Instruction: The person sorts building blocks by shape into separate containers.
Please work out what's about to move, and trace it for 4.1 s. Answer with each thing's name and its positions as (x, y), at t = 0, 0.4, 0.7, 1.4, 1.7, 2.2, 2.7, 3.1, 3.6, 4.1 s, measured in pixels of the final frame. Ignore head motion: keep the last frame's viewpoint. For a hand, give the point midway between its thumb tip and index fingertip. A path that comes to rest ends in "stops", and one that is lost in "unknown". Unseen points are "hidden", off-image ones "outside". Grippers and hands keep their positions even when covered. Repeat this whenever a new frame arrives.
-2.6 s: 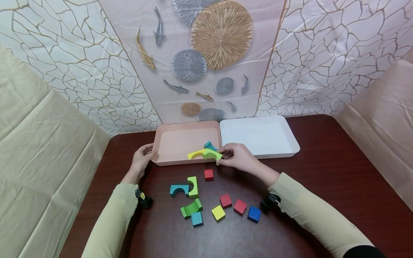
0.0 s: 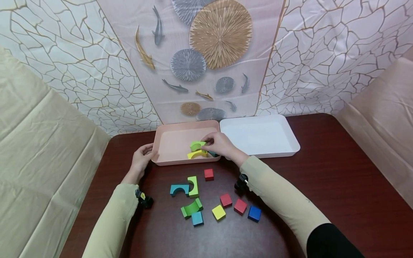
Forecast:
right hand: (205, 145) (203, 146) (204, 145) (204, 144) (207, 141) (209, 141) (208, 145) (206, 152) (204, 161) (202, 167)

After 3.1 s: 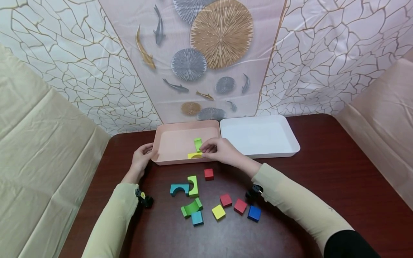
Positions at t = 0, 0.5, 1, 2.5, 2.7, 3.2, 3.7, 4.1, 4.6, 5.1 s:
lime green arch block: (194, 186) (194, 186) (194, 186) (194, 186) (194, 186) (195, 187) (195, 187) (196, 186) (195, 183) (195, 170)
right hand: (206, 152) (204, 161) (202, 166) (194, 176) (194, 177) (194, 178) (194, 179) (195, 178) (193, 174) (195, 163)

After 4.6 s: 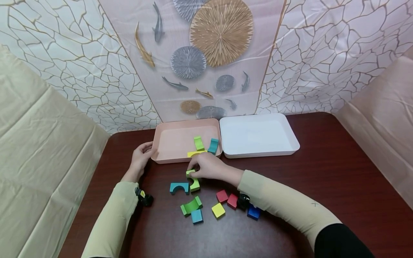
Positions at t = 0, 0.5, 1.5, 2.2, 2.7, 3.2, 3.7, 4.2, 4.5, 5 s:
lime green arch block: (194, 181) (195, 169) (204, 143) (209, 139) (209, 140) (205, 141) stops
right hand: (193, 173) (194, 162) (208, 136) (212, 131) (212, 132) (213, 132) (213, 133) (213, 135) (211, 137) (206, 144)

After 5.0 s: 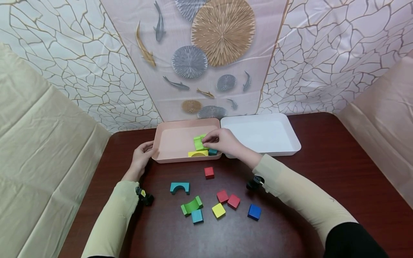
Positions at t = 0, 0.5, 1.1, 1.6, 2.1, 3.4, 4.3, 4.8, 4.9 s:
right hand: (207, 143) (203, 156) (201, 172) (200, 182) (201, 194) (203, 201) (202, 200) (202, 196) (202, 195)

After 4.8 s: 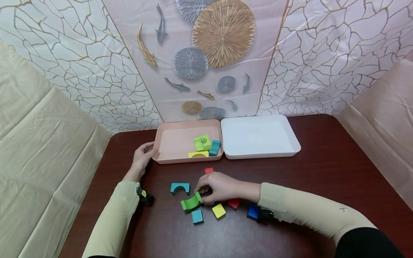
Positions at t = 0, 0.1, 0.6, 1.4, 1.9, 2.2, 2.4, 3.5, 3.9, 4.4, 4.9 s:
darker green arch block: (191, 203) (191, 201) (191, 194) (193, 169) (195, 156) (197, 149) (200, 145) (209, 135) stops
right hand: (203, 196) (202, 195) (201, 187) (205, 165) (207, 153) (209, 146) (211, 143) (219, 133) stops

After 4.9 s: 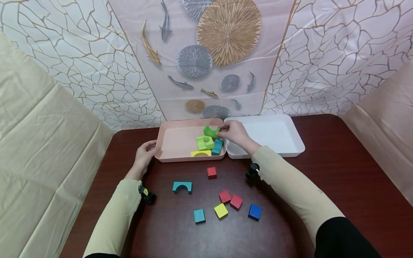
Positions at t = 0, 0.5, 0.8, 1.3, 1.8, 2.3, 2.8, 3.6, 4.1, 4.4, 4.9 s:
right hand: (222, 131) (222, 131) (222, 131) (222, 132) (217, 135) (208, 143) (199, 155) (192, 174) (192, 181) (191, 183) (191, 184)

